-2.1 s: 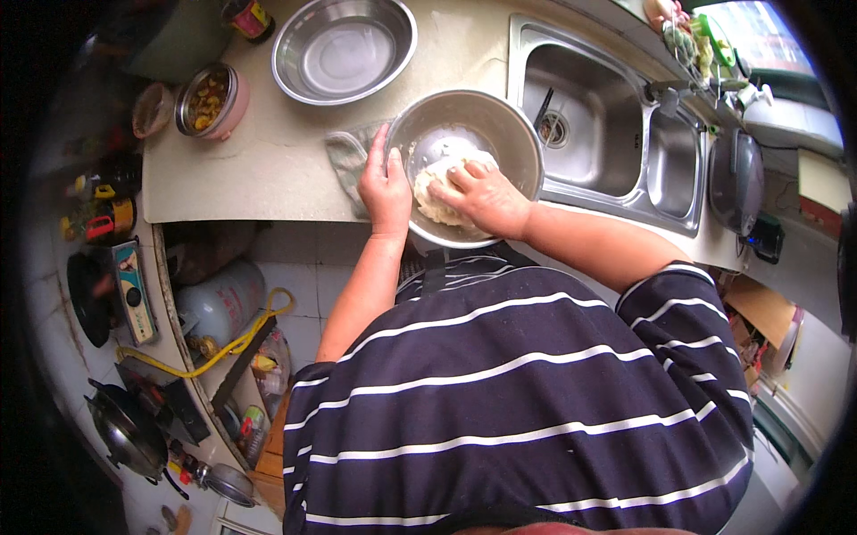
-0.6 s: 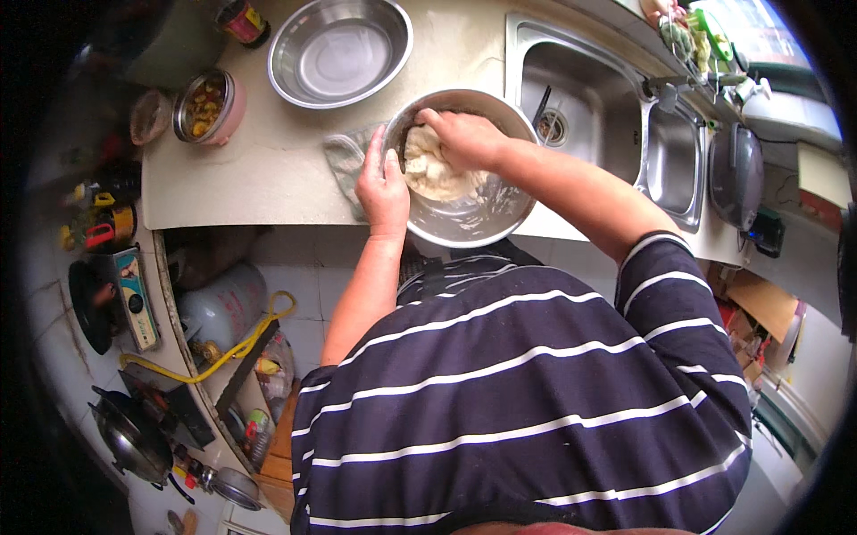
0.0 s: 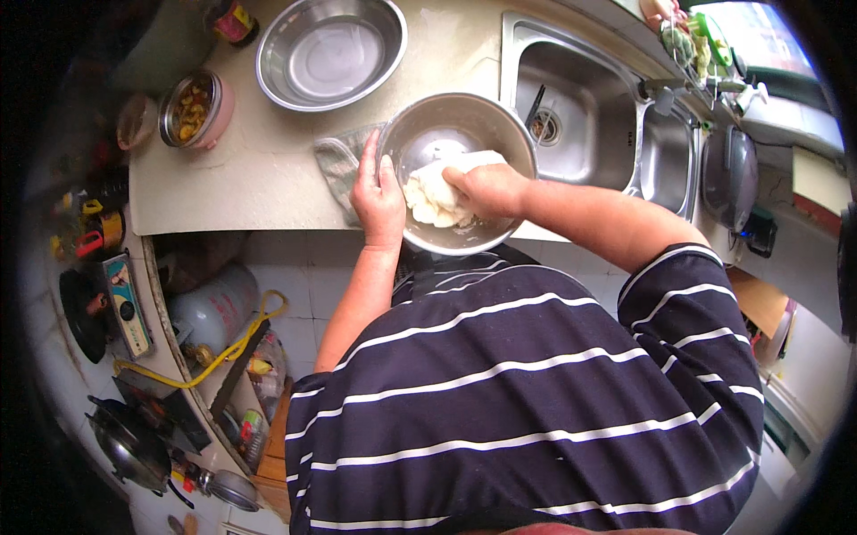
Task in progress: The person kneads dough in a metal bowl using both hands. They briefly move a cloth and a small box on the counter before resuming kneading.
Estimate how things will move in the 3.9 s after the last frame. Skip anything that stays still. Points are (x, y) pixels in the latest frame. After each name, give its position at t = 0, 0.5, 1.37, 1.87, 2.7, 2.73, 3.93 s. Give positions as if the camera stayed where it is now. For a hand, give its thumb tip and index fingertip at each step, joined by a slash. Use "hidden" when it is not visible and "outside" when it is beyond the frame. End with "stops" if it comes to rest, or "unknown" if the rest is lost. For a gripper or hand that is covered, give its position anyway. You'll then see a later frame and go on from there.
lump of white dough: (445, 190) (441, 182) (432, 165) (452, 188) (446, 200) (446, 200) (467, 181)
left hand: (384, 158)/(376, 132) (383, 156)/(373, 130) (383, 156)/(373, 130) (385, 156)/(373, 131) (384, 153)/(366, 126) (385, 152)/(365, 126) (374, 143)/(373, 124)
right hand: (462, 199)/(455, 183) (448, 185)/(442, 156) (423, 150)/(420, 128) (441, 220)/(440, 197) (480, 155)/(458, 134) (479, 152)/(458, 136) (418, 224)/(405, 207)

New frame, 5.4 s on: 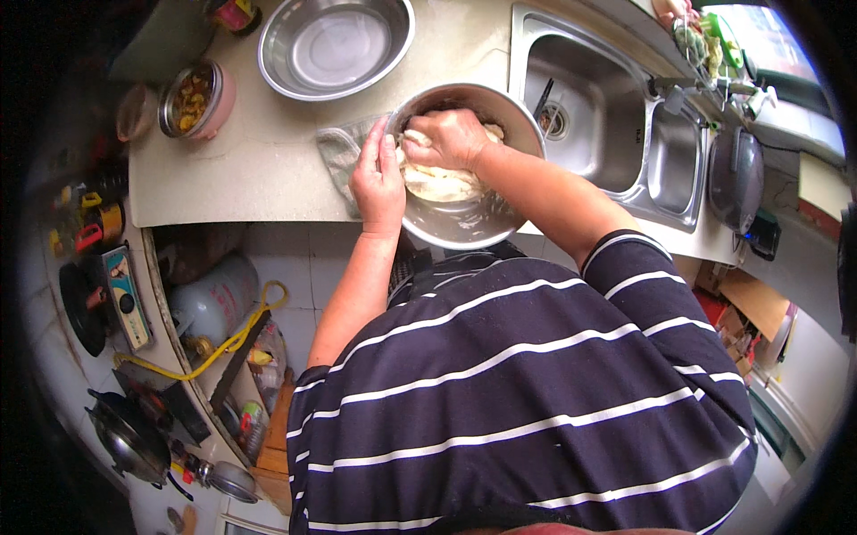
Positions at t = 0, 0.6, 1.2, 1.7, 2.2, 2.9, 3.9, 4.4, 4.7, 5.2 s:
lump of white dough: (445, 169) (454, 196) (442, 165) (458, 198) (442, 167) (456, 188) (423, 159) (433, 174) stops
left hand: (386, 139)/(384, 120) (387, 138)/(383, 117) (386, 139)/(383, 119) (388, 139)/(385, 119) (387, 140)/(385, 121) (386, 139)/(384, 118) (392, 133)/(384, 110) (422, 157)/(417, 128) (417, 157)/(415, 130) unknown
right hand: (408, 146)/(419, 135) (443, 227)/(425, 184) (405, 141)/(417, 129) (451, 225)/(422, 184) (410, 148)/(420, 131) (451, 211)/(433, 187) (412, 205)/(440, 146) (462, 154)/(452, 145) (466, 213)/(458, 202) (478, 215)/(466, 207)

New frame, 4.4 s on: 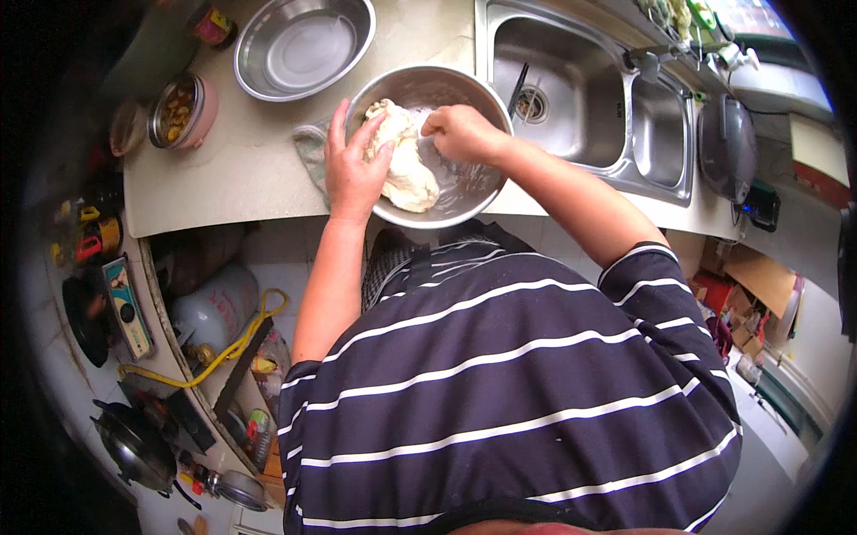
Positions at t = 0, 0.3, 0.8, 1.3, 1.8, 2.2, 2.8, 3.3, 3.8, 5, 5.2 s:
right hand: (434, 140)/(425, 132) (444, 198)/(436, 188) (457, 199)/(445, 193) (443, 168)/(429, 164) (439, 180)/(427, 172) (444, 201)/(434, 193) (455, 182)/(441, 184) (454, 189)/(446, 187) (460, 182)/(448, 184) (450, 191)/(441, 188) (442, 173)/(431, 168)

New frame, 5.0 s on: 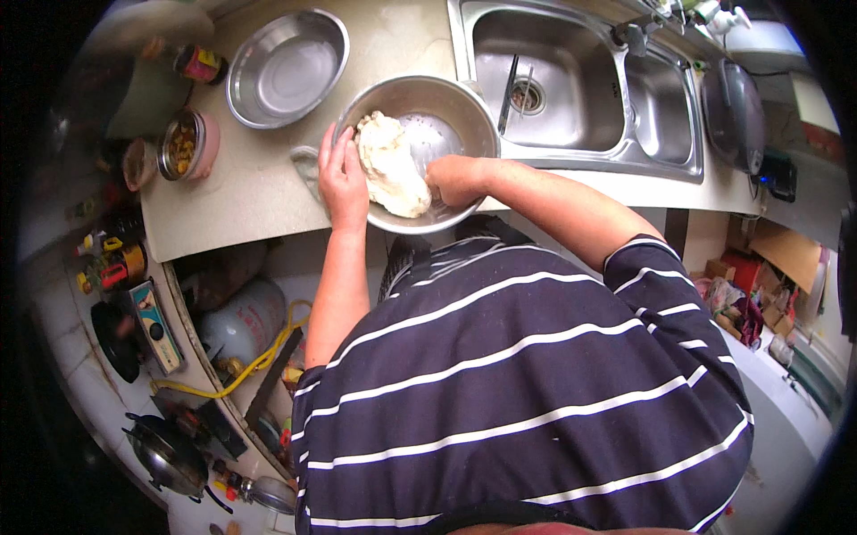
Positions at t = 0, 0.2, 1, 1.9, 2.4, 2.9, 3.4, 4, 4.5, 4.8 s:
lump of white dough: (391, 165) (391, 165) (391, 165) (384, 160) (400, 149) (423, 140) (408, 145) stops
right hand: (449, 193)/(440, 190) (437, 175)/(427, 172) (462, 182)/(453, 178) (398, 185)/(385, 176) (423, 182)/(402, 152) (451, 141)/(439, 122) (437, 197)/(433, 192) (436, 196)/(438, 196) (440, 203)/(435, 204) (450, 136)/(434, 133)

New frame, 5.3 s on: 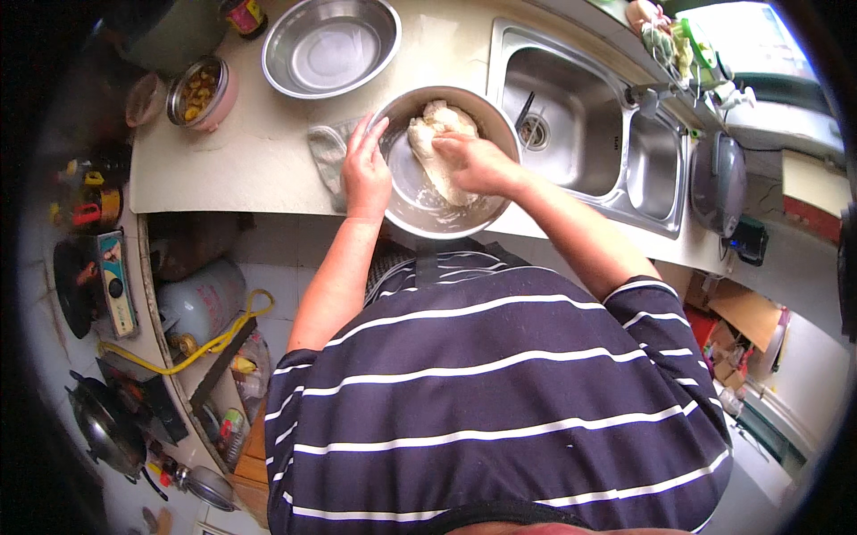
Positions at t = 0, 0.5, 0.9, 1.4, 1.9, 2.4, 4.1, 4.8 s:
lump of white dough: (445, 151) (420, 164) (418, 170) (418, 170) (433, 180) (412, 181) (424, 178) (431, 171)
left hand: (375, 143)/(386, 119) (373, 144)/(381, 115) (371, 137)/(366, 118) (374, 134)/(370, 120) (370, 135)/(366, 119) (381, 128)/(377, 114) stops
right hand: (456, 178)/(433, 140) (421, 170)/(441, 120) (390, 152)/(401, 129) (389, 134)/(401, 126) (436, 226)/(420, 208) (406, 139)/(410, 124) (388, 148)/(401, 150) (385, 139)/(397, 139)

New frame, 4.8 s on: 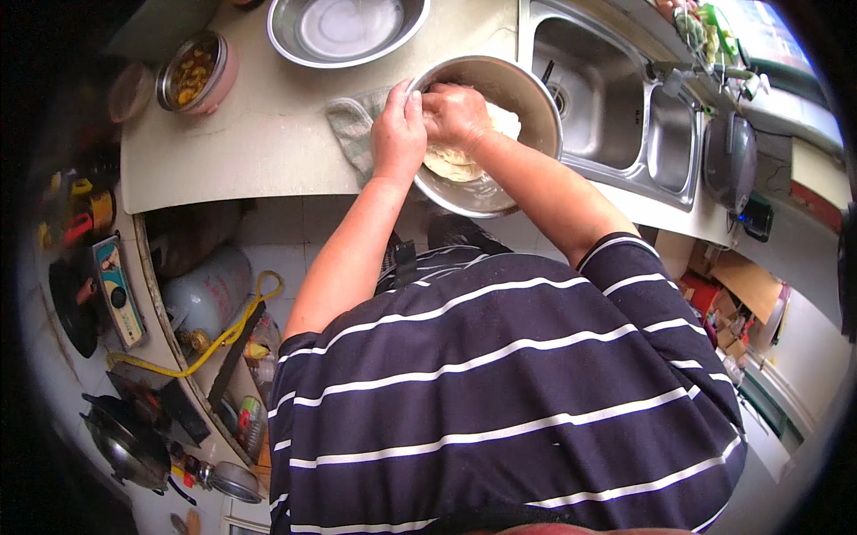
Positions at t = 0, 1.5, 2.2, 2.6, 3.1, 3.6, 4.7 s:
lump of white dough: (466, 144) (487, 160) (465, 144) (466, 147) (466, 147) (487, 139) (474, 144)
left hand: (416, 95)/(410, 81) (412, 94)/(407, 79) (411, 99)/(404, 84) (409, 95)/(403, 80) (403, 94)/(397, 79) (403, 94)/(392, 75) (406, 99)/(401, 74)
right hand: (412, 110)/(422, 110) (453, 194)/(423, 164) (413, 139)/(421, 127) (506, 109)/(484, 78) (502, 152)/(488, 90) (469, 153)/(450, 122) (519, 146)/(510, 97)

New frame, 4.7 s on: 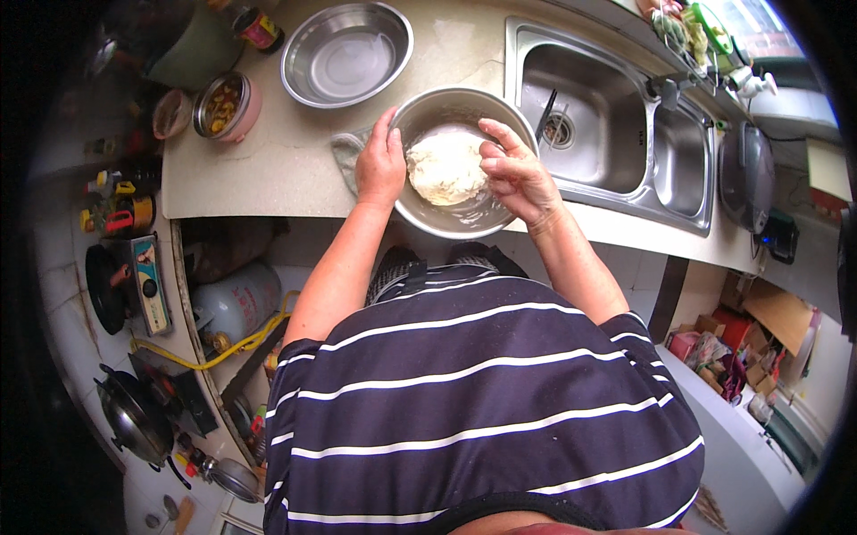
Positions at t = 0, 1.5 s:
right hand: (488, 170)/(481, 125) (422, 184)/(418, 142)

